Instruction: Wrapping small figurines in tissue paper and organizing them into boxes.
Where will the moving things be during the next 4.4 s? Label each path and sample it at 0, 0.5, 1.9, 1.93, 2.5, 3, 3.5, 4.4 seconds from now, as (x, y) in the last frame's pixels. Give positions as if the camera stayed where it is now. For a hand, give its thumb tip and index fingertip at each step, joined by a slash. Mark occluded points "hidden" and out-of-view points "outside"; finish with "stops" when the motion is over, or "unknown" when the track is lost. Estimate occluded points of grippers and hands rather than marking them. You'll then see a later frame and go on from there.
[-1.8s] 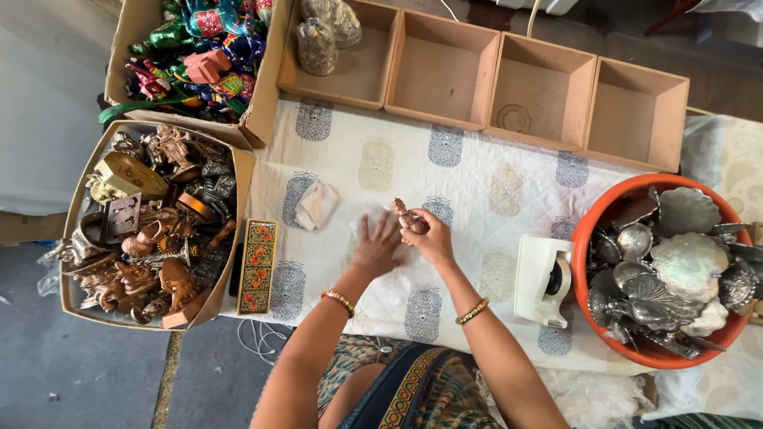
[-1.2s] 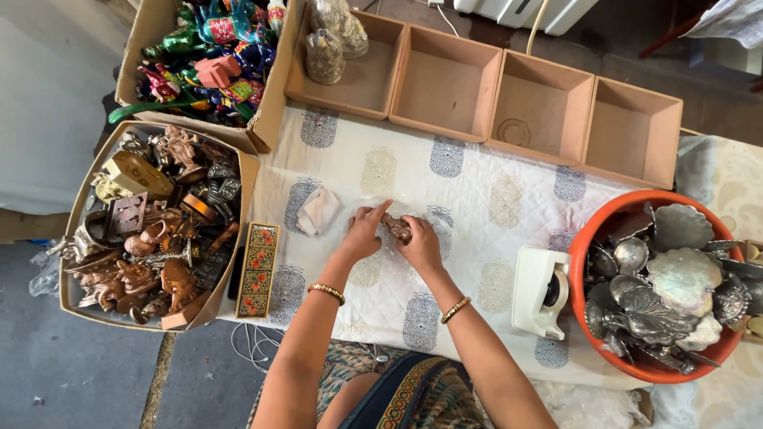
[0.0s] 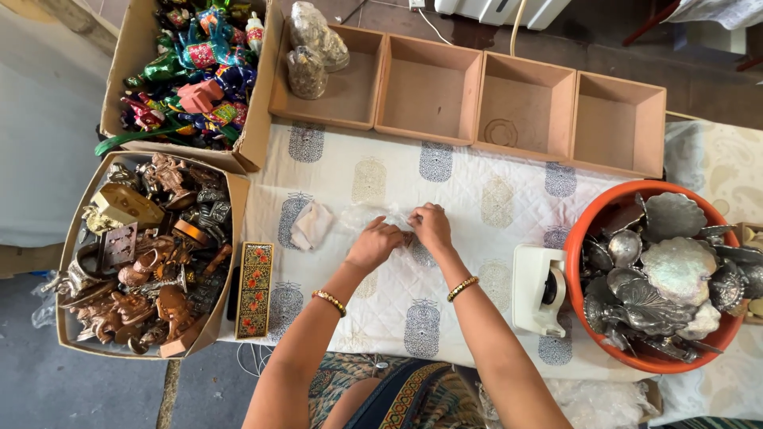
clear plastic wrapping sheet: (384, 226) (395, 225) (396, 228) (396, 228) (399, 229) stops
left hand: (397, 243)/(399, 243) (401, 230)/(396, 213) (385, 230)/(397, 226) (385, 231)/(396, 228) (384, 234)/(398, 232) (392, 240)/(407, 226) (402, 225)/(408, 214) (402, 217)/(407, 214)
right hand: (409, 220)/(412, 218) (408, 227)/(406, 225) (408, 239)/(408, 225) (408, 239)/(409, 226) (417, 238)/(414, 233) (418, 237)/(415, 233) (421, 225)/(416, 208) (412, 215)/(409, 214)

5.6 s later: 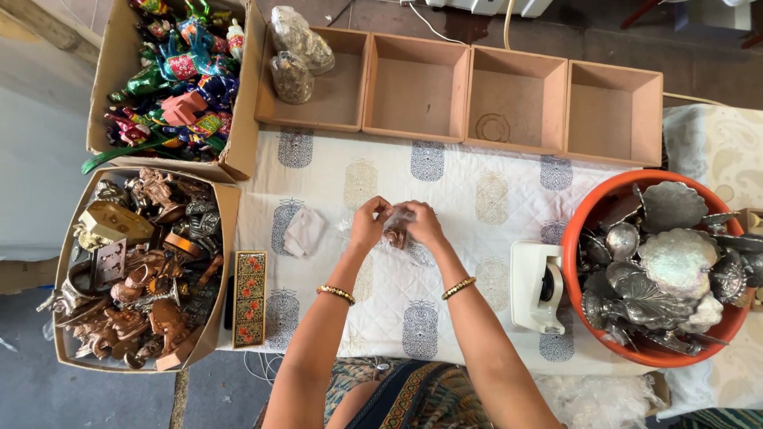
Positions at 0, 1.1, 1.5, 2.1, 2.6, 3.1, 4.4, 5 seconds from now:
clear plastic wrapping sheet: (395, 229) (396, 228) (396, 231) (381, 231) (374, 230) (384, 229) (391, 228) (383, 228)
left hand: (390, 212)/(388, 210) (389, 212)/(388, 211) (396, 211)/(399, 212) (423, 229)/(425, 226) (421, 249)/(404, 195) (384, 250)/(387, 244) (387, 228)/(388, 226) (363, 230)/(370, 232)
right hand: (395, 222)/(394, 209) (395, 218)/(396, 214) (404, 211)/(402, 214) (405, 221)/(406, 212) (399, 236)/(401, 228) (409, 230)/(399, 208) (404, 228)/(399, 227) (401, 237)/(396, 234)

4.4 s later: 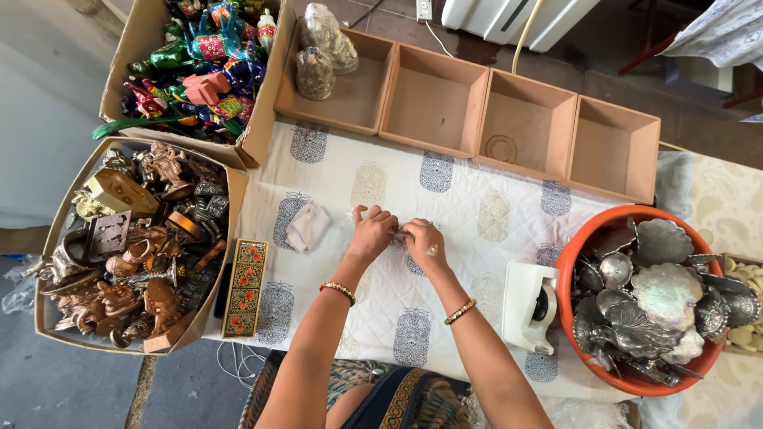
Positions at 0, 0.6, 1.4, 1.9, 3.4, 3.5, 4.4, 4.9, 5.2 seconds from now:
small copper figurine: (399, 236) (394, 233) (390, 237) (382, 242) (389, 244) (389, 245) (388, 243) stops
clear plastic wrapping sheet: (396, 234) (388, 232) (383, 235) (377, 242) (397, 235) (397, 235) (395, 233) stops
left hand: (391, 232)/(394, 230) (368, 231)/(375, 234) (369, 222)/(372, 217) (361, 255)/(354, 235) (371, 276)/(378, 274) (370, 274)/(380, 272) (385, 260)/(383, 244) (377, 245)/(378, 240) (389, 244)/(382, 239)
right hand: (409, 234)/(404, 233) (404, 243)/(400, 239) (399, 246)/(392, 243) (396, 254)/(391, 247) (401, 267)/(391, 257) (398, 272)/(389, 257) (393, 260)/(391, 254) (392, 248)/(394, 247) (389, 243)/(400, 245)

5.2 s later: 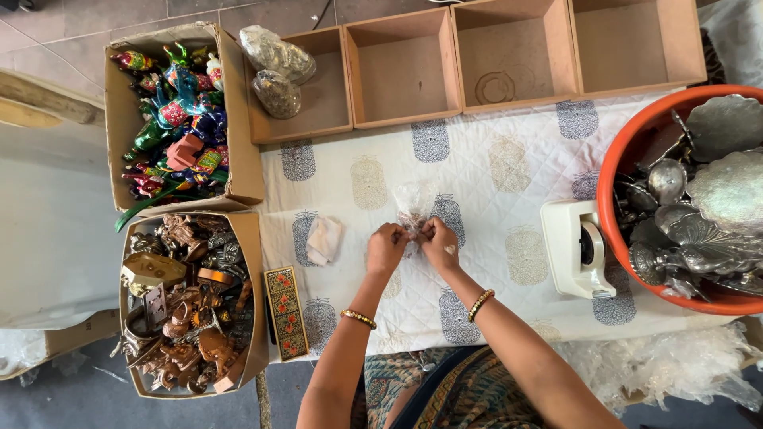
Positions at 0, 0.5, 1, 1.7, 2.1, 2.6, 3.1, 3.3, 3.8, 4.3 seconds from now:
clear plastic wrapping sheet: (412, 217) (412, 215) (412, 212) (411, 216) (408, 216) (408, 212) (410, 206) (413, 205) (412, 197) (412, 210)
left hand: (411, 235)/(403, 233) (416, 235)/(401, 211) (413, 231)/(404, 201) (417, 232)/(400, 213) (418, 231)/(412, 211) (417, 231)/(403, 205) (418, 231)/(406, 211) (417, 232)/(413, 213) stops
right hand: (412, 234)/(424, 232) (422, 210)/(432, 213) (423, 202)/(426, 198) (427, 218)/(419, 211) (424, 210)/(420, 208) (417, 205)/(412, 204) (414, 204)/(416, 194) (417, 204)/(421, 194) (408, 199)/(435, 179) (422, 202)/(413, 198)

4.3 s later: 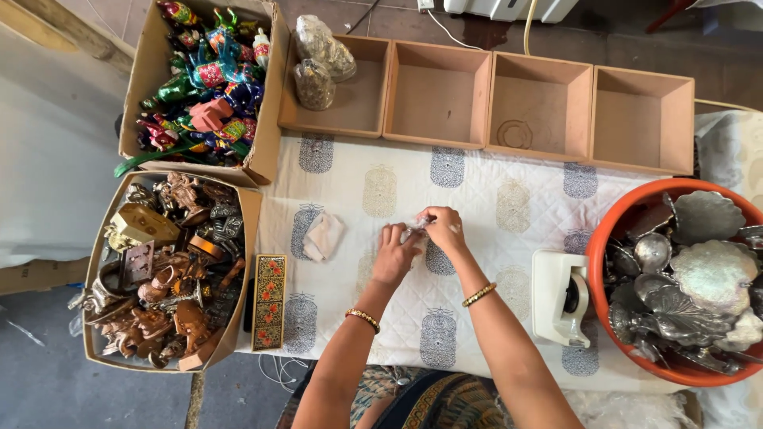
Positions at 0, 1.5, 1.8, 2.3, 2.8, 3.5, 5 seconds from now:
small copper figurine: (414, 234) (420, 241) (419, 240) (417, 238) (418, 239) (432, 217) (419, 231)
clear plastic wrapping sheet: (415, 228) (419, 238) (419, 237) (417, 236) (418, 237) (432, 216) (419, 226)
left hand: (419, 251)/(419, 234) (413, 250)/(414, 244) (412, 250)/(414, 247) (396, 268)/(416, 249) (401, 261)/(414, 249) (423, 221)/(423, 212) (410, 224)/(409, 212)
right hand: (424, 222)/(417, 217) (431, 253)/(420, 247) (432, 255)/(420, 248) (438, 267)/(421, 249) (434, 259)/(422, 250) (436, 225)/(434, 203) (433, 230)/(433, 219)

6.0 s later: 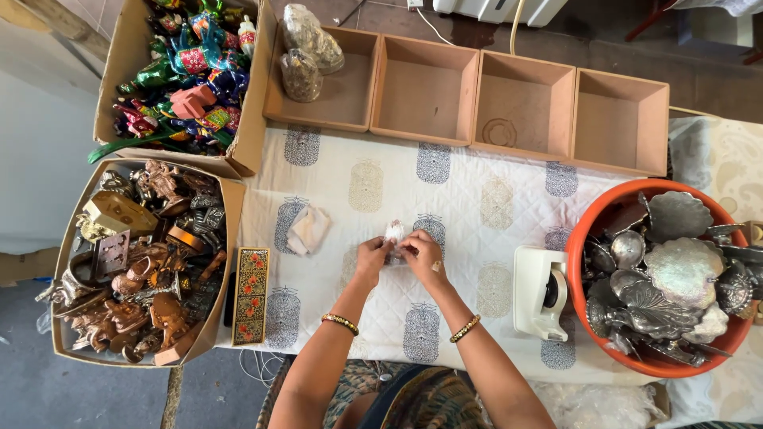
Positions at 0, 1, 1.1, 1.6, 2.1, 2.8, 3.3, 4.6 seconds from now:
left hand: (394, 239)/(396, 244) (392, 246)/(388, 246) (389, 249)/(387, 240) (401, 252)/(387, 251) (395, 255)/(385, 248) (395, 255)/(390, 249) (389, 259)/(390, 256) (392, 254)/(389, 250)
right hand: (400, 250)/(400, 245) (396, 248)/(410, 223) (394, 249)/(403, 231) (399, 246)/(403, 240) (399, 246)/(401, 242) (402, 246)/(400, 241) (403, 247)/(405, 242) (400, 252)/(408, 245)

